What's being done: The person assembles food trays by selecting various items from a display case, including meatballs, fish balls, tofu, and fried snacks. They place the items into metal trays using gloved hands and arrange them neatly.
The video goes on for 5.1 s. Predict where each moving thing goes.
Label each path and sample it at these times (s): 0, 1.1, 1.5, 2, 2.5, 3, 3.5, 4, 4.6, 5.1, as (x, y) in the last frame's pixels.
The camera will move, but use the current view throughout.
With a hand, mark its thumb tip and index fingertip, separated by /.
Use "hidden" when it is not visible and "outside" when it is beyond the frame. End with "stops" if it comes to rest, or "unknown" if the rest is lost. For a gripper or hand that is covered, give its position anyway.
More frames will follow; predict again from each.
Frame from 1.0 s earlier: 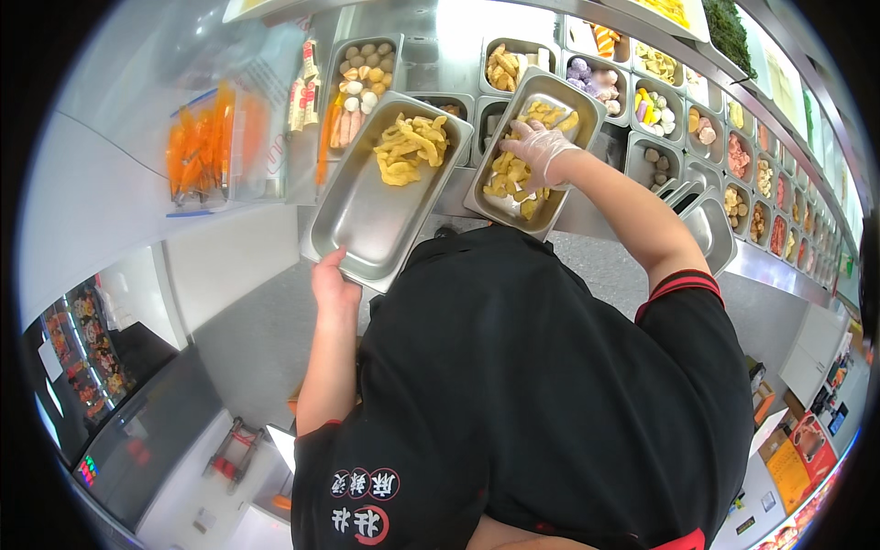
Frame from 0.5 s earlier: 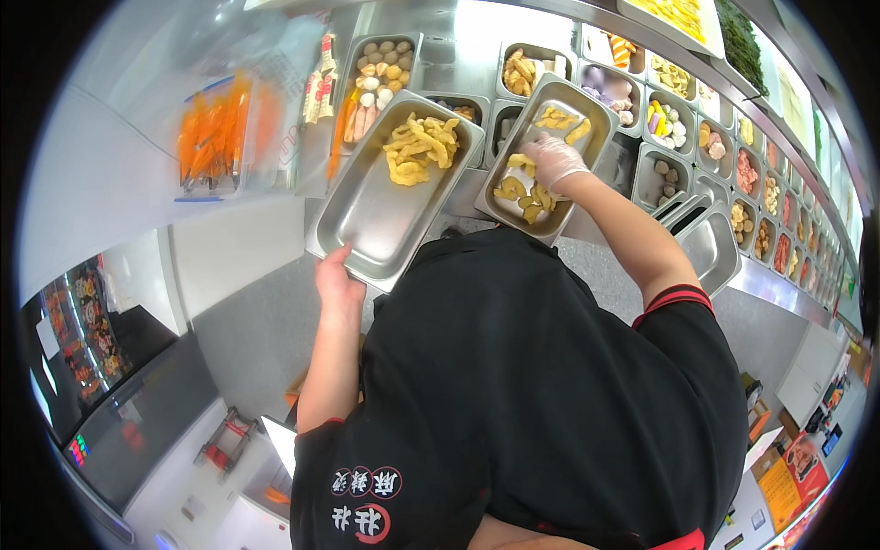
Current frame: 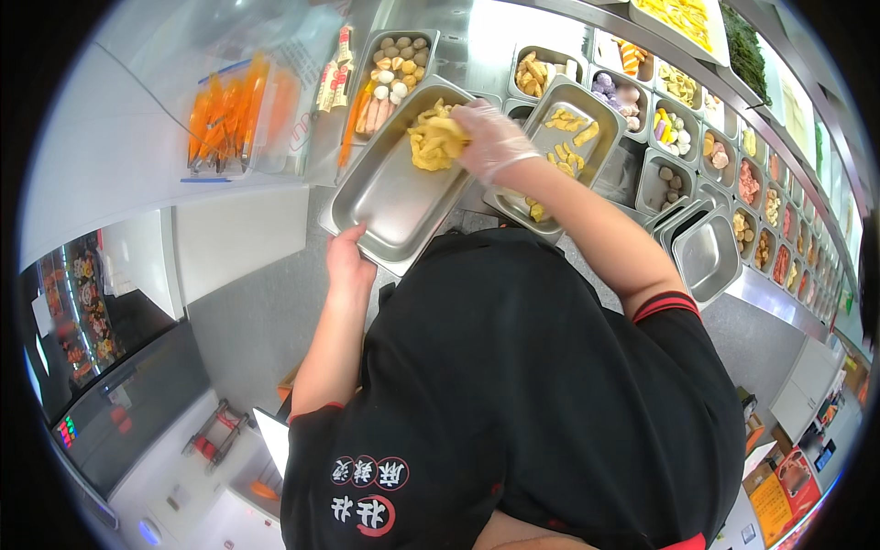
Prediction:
left hand: (361, 225)/(349, 211) (346, 239)/(350, 228) (349, 235)/(353, 225) (358, 230)/(351, 214) (355, 233)/(357, 220) (361, 227)/(352, 211) (357, 231)/(358, 218) (357, 230)/(362, 219) (362, 225)/(353, 208) (352, 239)/(348, 222)
right hand: (458, 145)/(453, 122) (563, 194)/(548, 162) (556, 171)/(550, 168) (458, 107)/(472, 91) (521, 185)/(522, 179) (469, 139)/(464, 116) (565, 188)/(559, 149) (541, 184)/(537, 173) (431, 131)/(435, 108) (586, 127)/(577, 117)

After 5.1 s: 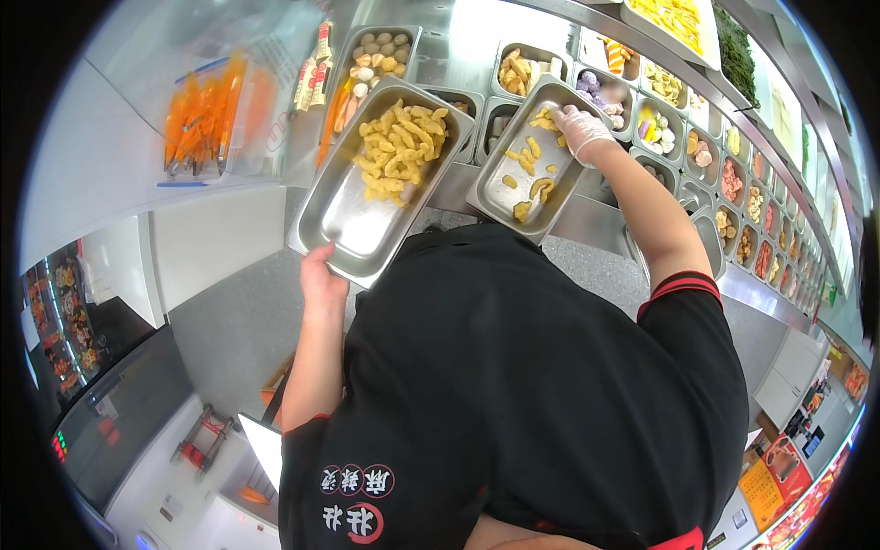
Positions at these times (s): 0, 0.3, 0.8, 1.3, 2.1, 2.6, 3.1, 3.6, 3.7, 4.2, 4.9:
large steel tray: (384, 179) (384, 182) (384, 177) (380, 182) (384, 174) (372, 174) (378, 172) (387, 174) (386, 176) (397, 171) (365, 166)
small bunch of yellow fried strips: (525, 155) (525, 155) (525, 155) (528, 159) (483, 125) hidden hidden hidden hidden hidden hidden
yellow fried snack piece: (521, 210) (521, 210) (521, 210) (521, 210) (521, 210) (521, 210) (467, 152) hidden hidden hidden hidden
right hand: (569, 126)/(560, 115) (559, 129)/(552, 121) (396, 138)/(407, 117) (553, 169)/(539, 153) (488, 144)/(481, 129) (522, 186)/(517, 182) (460, 169)/(469, 147) (535, 135)/(537, 131) (536, 132)/(537, 127) (487, 78)/(492, 66) (493, 106)/(492, 97)

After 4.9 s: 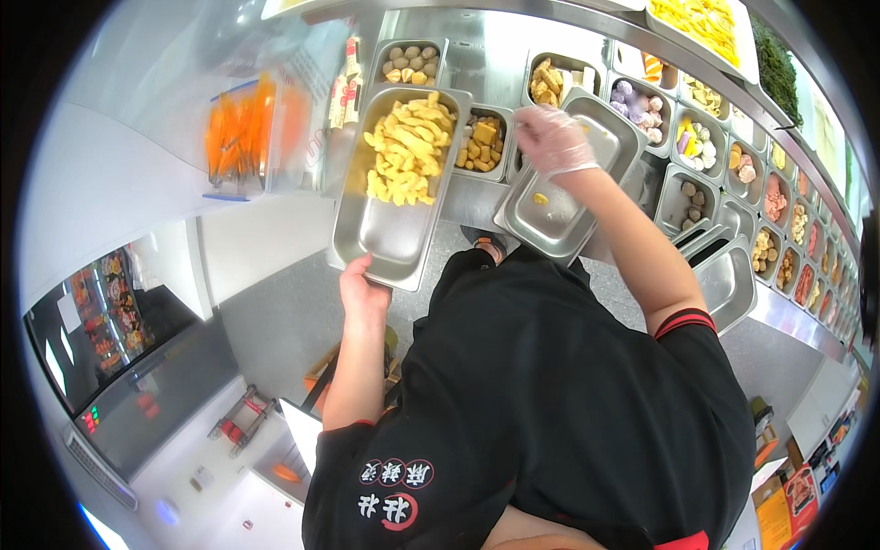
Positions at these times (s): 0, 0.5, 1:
large steel tray: (399, 186) (436, 155) (437, 149)
left hand: (366, 253)/(369, 238) (386, 209)/(391, 194) (384, 215)/(381, 197)
right hand: (517, 130)/(516, 119) (484, 112)/(480, 96) (650, 92)/(653, 89)

